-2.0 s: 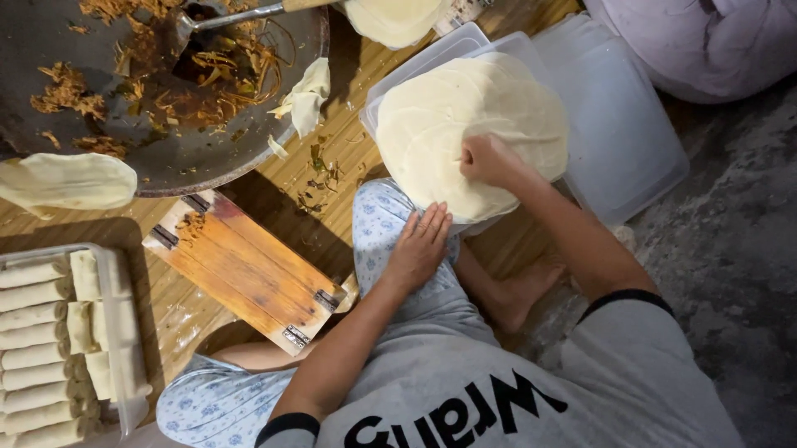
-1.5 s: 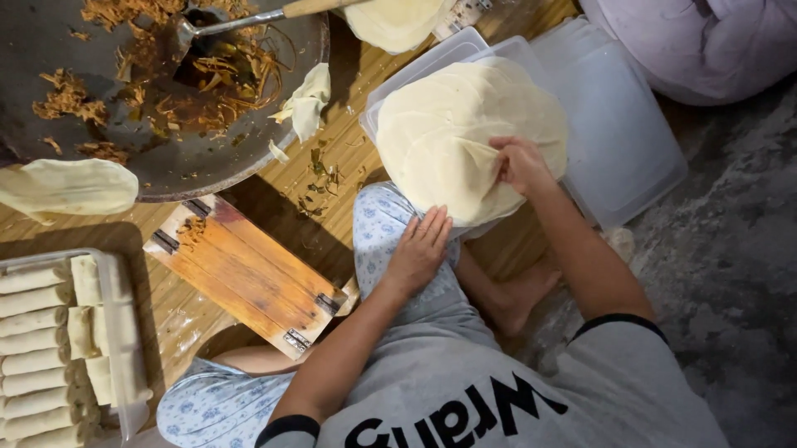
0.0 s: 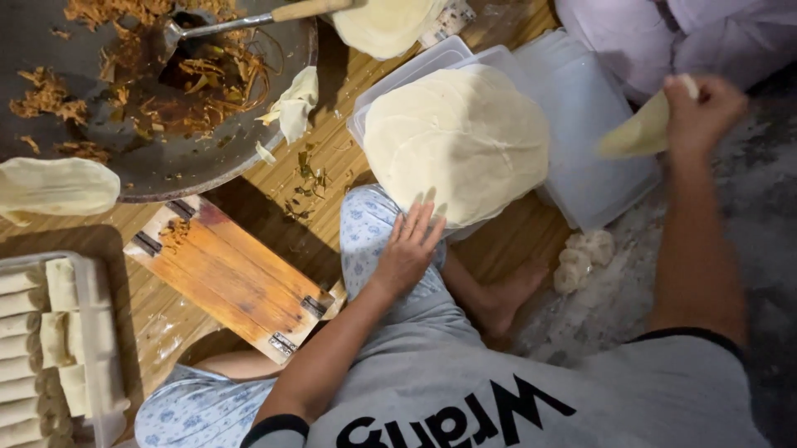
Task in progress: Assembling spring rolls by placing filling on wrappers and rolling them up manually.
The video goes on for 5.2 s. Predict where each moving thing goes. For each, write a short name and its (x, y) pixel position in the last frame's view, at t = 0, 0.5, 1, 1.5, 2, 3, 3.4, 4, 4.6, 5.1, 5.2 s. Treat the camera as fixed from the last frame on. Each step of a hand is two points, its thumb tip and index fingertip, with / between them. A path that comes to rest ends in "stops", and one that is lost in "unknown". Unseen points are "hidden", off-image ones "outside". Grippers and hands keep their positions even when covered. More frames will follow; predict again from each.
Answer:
thin pale spring roll wrapper: (645, 127) (408, 125) (229, 288) (250, 336) (221, 303) (234, 261) (237, 263) (233, 268) (235, 272) (224, 276) (224, 276)
left hand: (428, 248)/(441, 218) (361, 190)/(363, 176) (198, 286)/(214, 279) (169, 369)/(191, 360) (157, 351)/(133, 349) (233, 314)/(224, 294) (272, 310)/(222, 290) (236, 316)/(233, 305) (248, 323)/(243, 313) (276, 337)/(248, 324) (263, 330)/(221, 324)
right hand: (672, 85)/(683, 91) (412, 97)/(428, 99) (236, 371)/(220, 341) (201, 249)/(206, 313) (236, 272)/(220, 272) (273, 259)/(258, 266) (283, 264)/(268, 268) (281, 262)/(266, 264) (281, 280)/(273, 275) (173, 235)/(180, 224) (177, 251)/(153, 229)

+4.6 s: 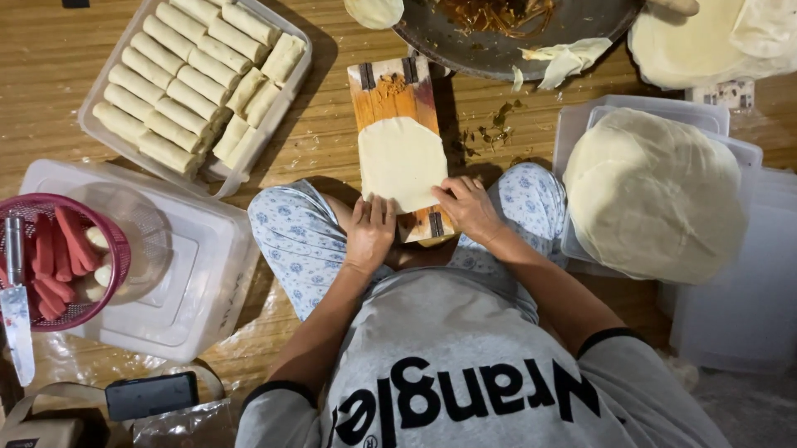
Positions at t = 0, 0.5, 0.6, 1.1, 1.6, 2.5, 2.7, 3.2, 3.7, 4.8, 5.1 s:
portion of shredded orange filling: hidden hidden hidden outside outside outside (397, 51) (375, 171) (380, 173) (392, 168) (397, 172)
orange filling scraps: (390, 87) (401, 91) (400, 96) (425, 90) hidden hidden hidden hidden hidden hidden hidden
small pinch of orange filling: hidden hidden hidden hidden hidden hidden hidden hidden hidden (406, 169) (392, 104)
left hand: (390, 209)/(392, 199) (403, 238)/(393, 211) (396, 225)/(373, 193) (356, 177)/(353, 175) (347, 166)/(351, 163) (345, 175)/(364, 169) (348, 162)/(343, 158) (369, 188)/(365, 175) (381, 183)/(378, 172) (397, 175)/(398, 171) (399, 182)/(398, 180)
right hand: (437, 199)/(435, 190) (407, 97)/(409, 93) (390, 111)/(392, 80) (423, 93)/(418, 92) outside outside (406, 67)/(403, 44) (388, 172)/(380, 161) (395, 181)/(380, 160) (405, 170)/(403, 159) (391, 103)/(384, 101)

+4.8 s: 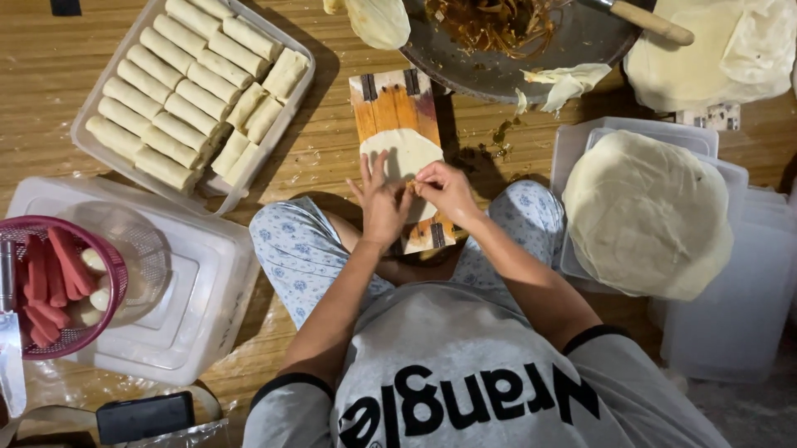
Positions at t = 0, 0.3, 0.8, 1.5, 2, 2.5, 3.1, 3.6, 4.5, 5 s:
small pinch of orange filling: (417, 185) (407, 123) (403, 110) stops
left hand: (410, 192)/(411, 188) (412, 199)/(411, 198) (395, 200)/(392, 194) (401, 206)/(397, 198) (399, 201)/(397, 194) (394, 196)/(393, 194) (395, 202)/(392, 189) (397, 205)/(393, 199) (402, 213)/(401, 200) (397, 208)/(395, 216)
right hand: (418, 188)/(416, 177) (407, 123)/(402, 121) (413, 194)/(410, 192) (408, 202)/(411, 195) (423, 198)/(419, 196) (421, 186)/(427, 192) (406, 147)/(407, 146) (412, 205)/(406, 191) (411, 208)/(408, 194) (423, 205)/(422, 190)

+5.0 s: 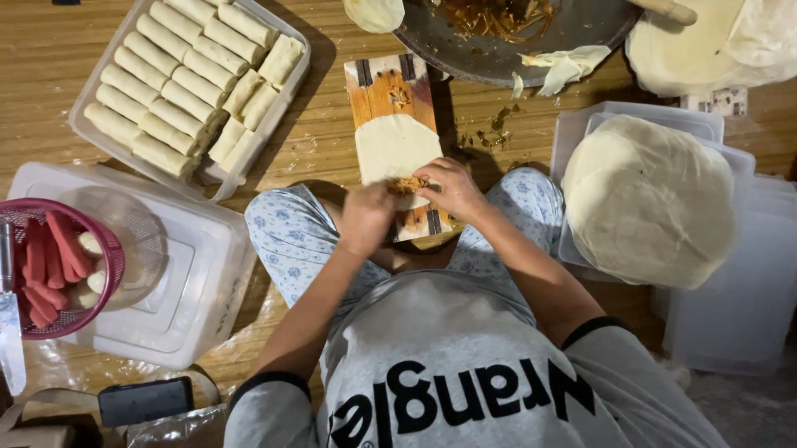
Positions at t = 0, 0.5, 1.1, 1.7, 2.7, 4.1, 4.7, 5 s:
thin pale spring roll wrapper: (397, 156) (400, 159) (397, 155) (396, 153) (397, 155) (384, 154) (378, 155) (378, 149)
left hand: (391, 196)/(389, 203) (404, 207)/(402, 196) (387, 191)/(386, 193) (383, 180)/(387, 162) (419, 201)/(424, 178) (411, 204)/(402, 174) (365, 189)/(357, 191) (389, 188)/(383, 184)
right hand: (418, 192)/(417, 177) (422, 208)/(423, 197) (419, 180)/(417, 177) (420, 175)/(421, 157) (438, 181)/(449, 153) (435, 206)/(447, 181) (375, 194)/(378, 196) (362, 161)/(371, 138)

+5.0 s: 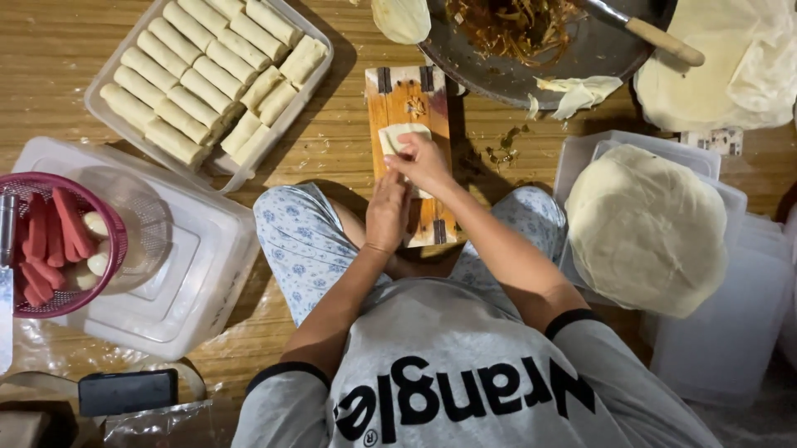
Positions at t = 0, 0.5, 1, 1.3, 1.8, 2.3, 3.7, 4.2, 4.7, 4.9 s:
thin pale spring roll wrapper: (401, 152) (400, 152) (404, 153) (415, 156) (417, 154) (417, 145) (418, 124) (422, 165) (415, 187) (410, 190)
left hand: (410, 190)/(405, 186) (409, 190)/(406, 182) (425, 198)/(414, 176) (425, 202)/(419, 179) (412, 187)/(415, 177) (416, 177)/(416, 167) (415, 144)/(409, 118) (407, 155)/(407, 153) (416, 209)/(407, 166) (404, 203)/(391, 148)
right hand: (385, 161)/(396, 140) (401, 158)/(405, 139) (409, 158)/(414, 140) (430, 205)/(434, 183) (434, 189)/(434, 181) (427, 174)/(430, 167) (420, 142)/(428, 120) (436, 152)/(431, 151) (415, 221)/(424, 178) (413, 214)/(423, 168)

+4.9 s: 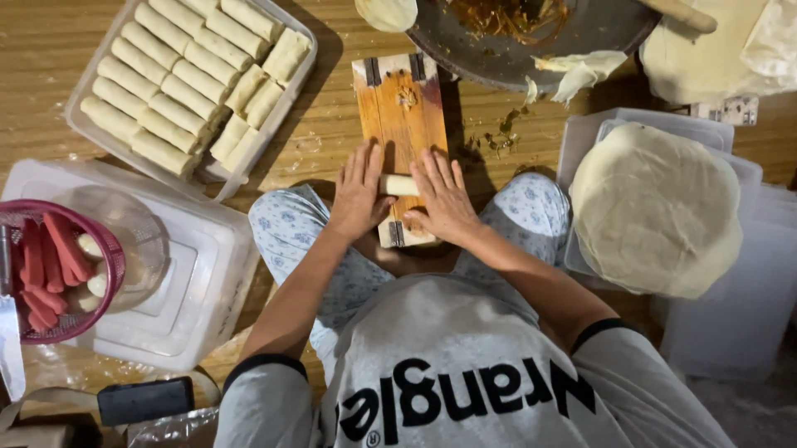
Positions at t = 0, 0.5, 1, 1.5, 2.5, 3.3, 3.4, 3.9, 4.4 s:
thin pale spring roll wrapper: (400, 185) (402, 182) (373, 180) (244, 90) (273, 75) hidden hidden hidden hidden
thin pale spring roll wrapper: (656, 209) (656, 209) (656, 209) (656, 209) (656, 209) (674, 212) (672, 210) (659, 206) (660, 208)
left hand: (395, 200)/(376, 144) (363, 140)/(360, 120) (381, 176)/(371, 171) (241, 101)/(244, 77) (293, 92)/(284, 65) (623, 267)/(633, 211) (626, 274)/(638, 217) (658, 285)/(659, 250) (630, 265)/(634, 243)
right hand: (405, 210)/(412, 162) (410, 191)/(407, 172) (383, 197)/(384, 170) (406, 191)/(401, 171) (439, 207)/(439, 198) (643, 211)/(649, 212) (634, 211)/(646, 216) (613, 217)/(628, 216) (615, 216)/(628, 215)

